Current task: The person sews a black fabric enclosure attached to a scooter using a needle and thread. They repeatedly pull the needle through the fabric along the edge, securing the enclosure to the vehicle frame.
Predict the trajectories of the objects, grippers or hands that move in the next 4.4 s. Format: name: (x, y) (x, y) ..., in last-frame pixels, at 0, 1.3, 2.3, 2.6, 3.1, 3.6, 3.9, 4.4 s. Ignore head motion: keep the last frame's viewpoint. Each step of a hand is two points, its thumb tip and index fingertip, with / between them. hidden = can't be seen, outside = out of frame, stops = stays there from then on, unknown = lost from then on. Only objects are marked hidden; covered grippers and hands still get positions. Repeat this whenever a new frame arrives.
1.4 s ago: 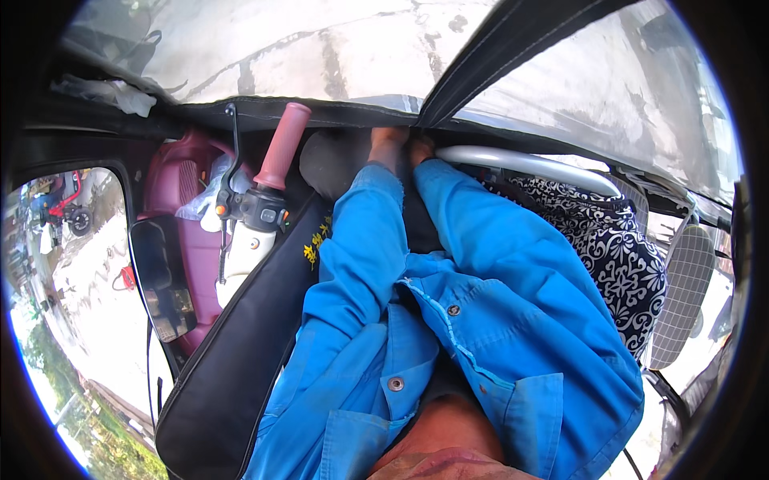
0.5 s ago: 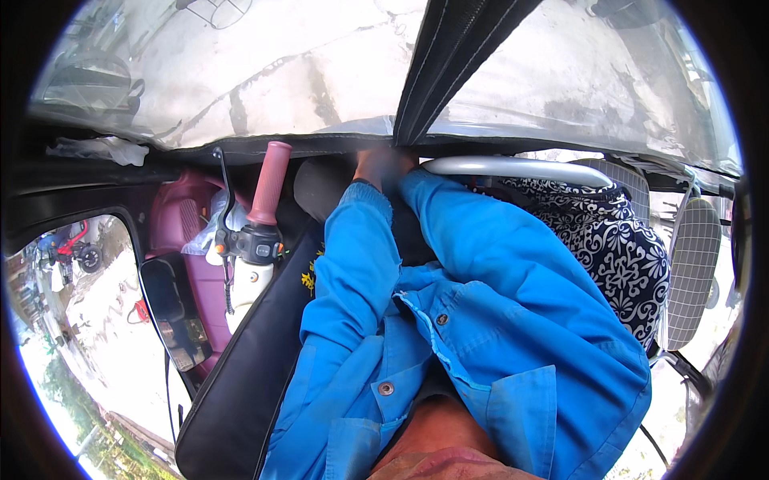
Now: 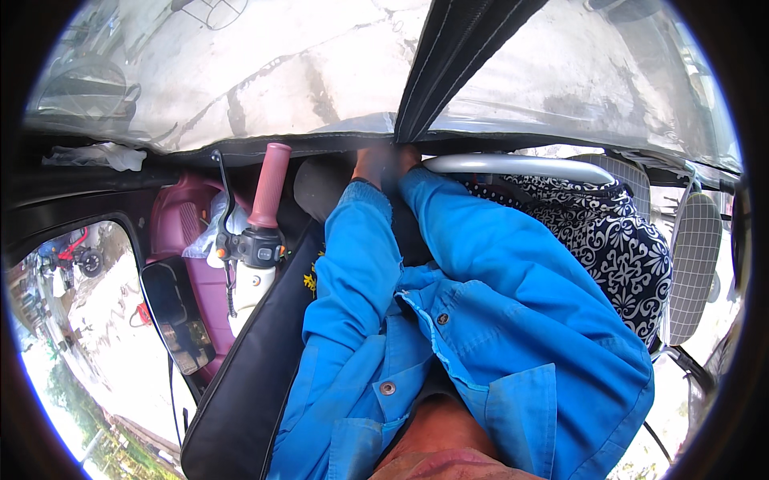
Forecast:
screwdriver with a tan handle: hidden hidden (407, 163) (398, 170) (394, 180) (398, 190) (474, 162) (616, 192)
clear plastic door flap with black zipper trim: (577, 84) (557, 55) (560, 34) (558, 38) outside outside (568, 20) (607, 57)
left hand: (383, 145)/(373, 145) (406, 143)/(417, 147) (398, 111)/(408, 123) (399, 119)/(409, 131) outside/(505, 11) unknown
right hand: (382, 158)/(388, 153) (374, 152)/(378, 154) (430, 103)/(406, 109) (415, 105)/(403, 98) (401, 115)/(389, 124) (398, 124)/(388, 136) (468, 113)/(473, 140) (638, 129)/(638, 145)

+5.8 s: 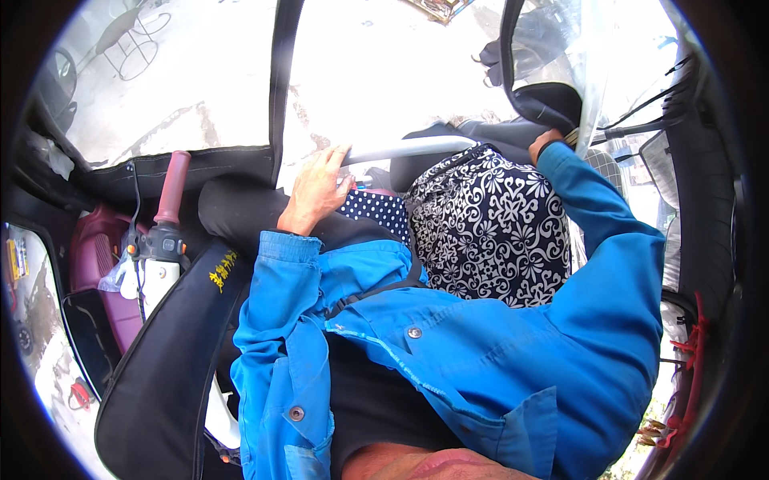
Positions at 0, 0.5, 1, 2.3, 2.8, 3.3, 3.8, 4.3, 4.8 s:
screwdriver with a tan handle: (570, 138) (582, 146) (596, 154) hidden (318, 247) (198, 224) (162, 222) (146, 210) (58, 233)
clear plastic door flap with black zipper trim: (589, 72) (601, 74) (598, 98) (598, 69) stops
left hand: (350, 177)/(348, 143) (340, 180)/(337, 148) (344, 179)/(340, 146) (370, 200)/(372, 168) (326, 215)/(323, 189) (255, 424)/(270, 413) (41, 357)/(39, 334) unknown
right hand: (538, 156)/(540, 152) (549, 156)/(553, 154) (559, 178)/(564, 181) (538, 316)/(546, 317) (310, 176)/(280, 194) (154, 169)/(146, 200) (119, 191)/(121, 216) (103, 185)/(106, 210) (22, 213)/(31, 243)

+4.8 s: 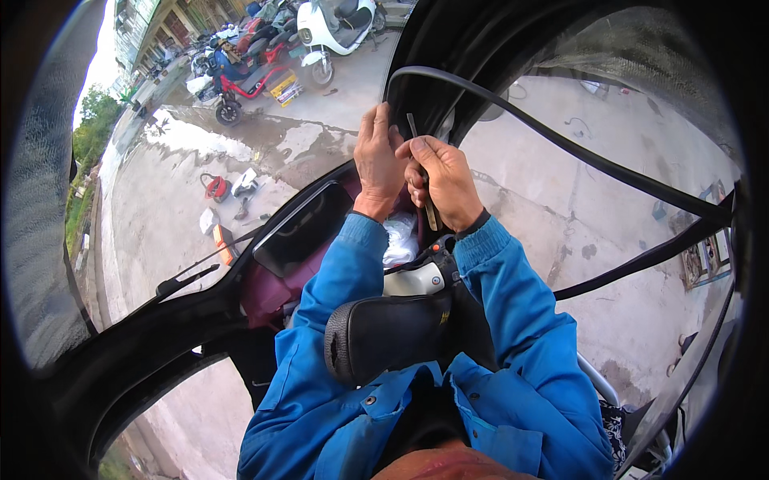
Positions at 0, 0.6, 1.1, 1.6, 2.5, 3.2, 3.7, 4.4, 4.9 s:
screwdriver with a tan handle: (425, 186) (402, 173) (405, 174) (381, 183) (397, 177) (389, 173) (396, 171) (420, 171) hidden
left hand: (393, 129)/(385, 103) (367, 115)/(372, 99) (379, 106)/(380, 92) (384, 110)/(384, 92) (385, 116)/(382, 97) (392, 117)/(384, 94) (389, 119)/(382, 101) (391, 113)/(389, 98) (428, 142)/(388, 116)
right hand: (416, 140)/(400, 157) (392, 110)/(381, 125) (391, 106)/(379, 118) (386, 110)/(369, 109) (393, 110)/(378, 113) (392, 112)/(375, 113) (396, 111)/(378, 114) (407, 115)/(394, 122) (434, 192)/(437, 187)

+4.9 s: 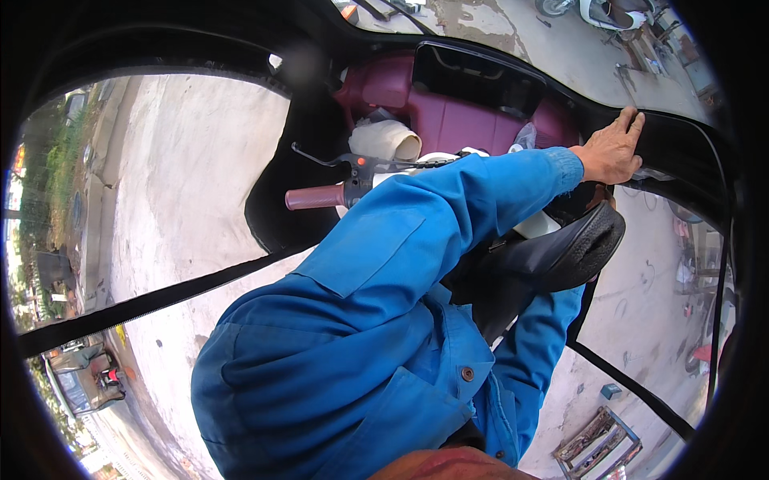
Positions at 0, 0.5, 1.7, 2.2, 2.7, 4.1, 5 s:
screwdriver with a tan handle: hidden hidden hidden hidden (592, 181) (593, 193) (599, 154)
left hand: (637, 162)/(635, 112) (630, 165)/(634, 117) (611, 169)/(616, 133) (559, 161)/(573, 129) (534, 153)/(537, 131) (593, 121)/(604, 106) (602, 112)/(612, 110)
right hand: (602, 189)/(601, 186) (599, 189)/(597, 188) (595, 188)/(594, 183) (594, 182)/(594, 180) (591, 186)/(591, 185) (595, 195)/(591, 196) (613, 135)/(598, 133)

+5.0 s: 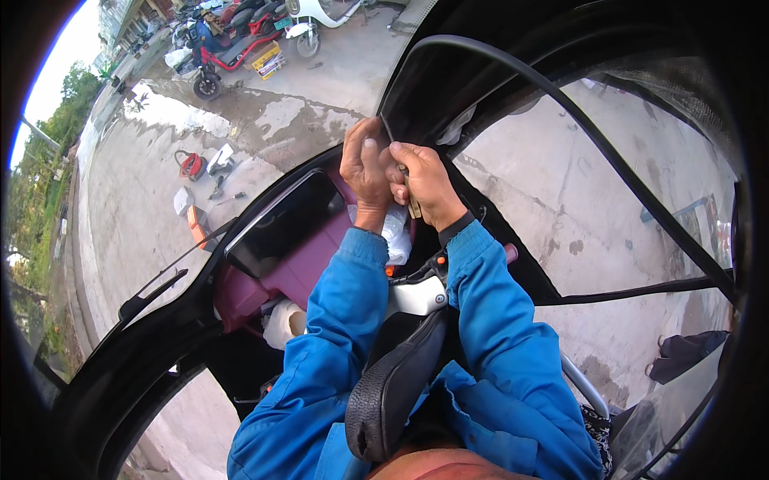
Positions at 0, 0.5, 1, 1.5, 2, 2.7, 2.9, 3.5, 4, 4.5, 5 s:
screwdriver with a tan handle: (404, 178) (403, 184) (390, 187) (390, 181) (392, 186) (390, 192) (390, 194) (388, 199) (387, 201) (386, 202) (376, 191)
left hand: (370, 140)/(376, 122) (366, 137)/(377, 118) (368, 137)/(378, 118) (353, 132)/(371, 115) (366, 130)/(377, 111) (381, 131)/(381, 110) (386, 130)/(379, 106) (378, 122)/(379, 104) (378, 126)/(378, 103) (386, 128)/(380, 101) (380, 123)/(377, 98)
right hand: (396, 145)/(384, 164) (394, 138)/(387, 154) (392, 140)/(379, 153) (387, 140)/(374, 148) (391, 130)/(381, 139) (386, 125)/(373, 131) (389, 128)/(370, 130) (385, 123)/(369, 126) (379, 117)/(364, 122) (384, 119)/(365, 121) (379, 116)/(364, 115)

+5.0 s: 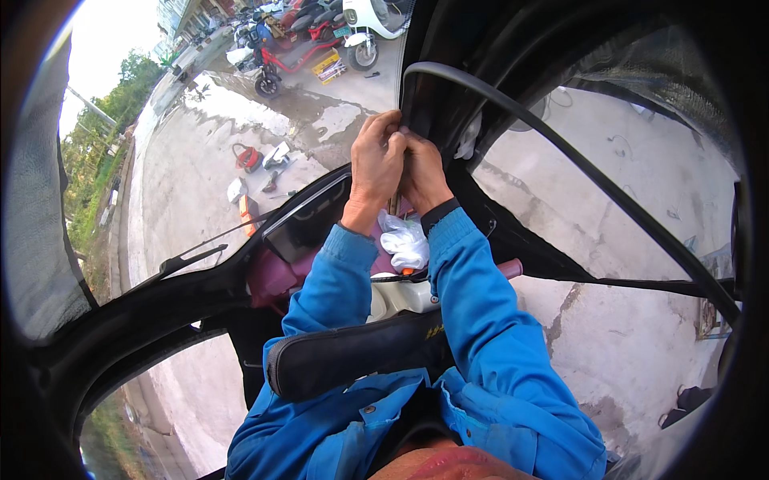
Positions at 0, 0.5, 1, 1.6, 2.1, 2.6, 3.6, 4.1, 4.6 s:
screwdriver with a tan handle: (395, 197) (398, 192) (400, 188) (400, 187) (389, 191) (386, 207) (392, 199) (409, 203) (427, 208)
right hand: (402, 130)/(389, 128) (403, 126)/(388, 123) (405, 128)/(393, 130) (404, 124)/(392, 121) (402, 125)/(390, 122) (402, 127)/(387, 125) (404, 120)/(390, 117) (405, 120)/(390, 115) (431, 154)/(418, 161)

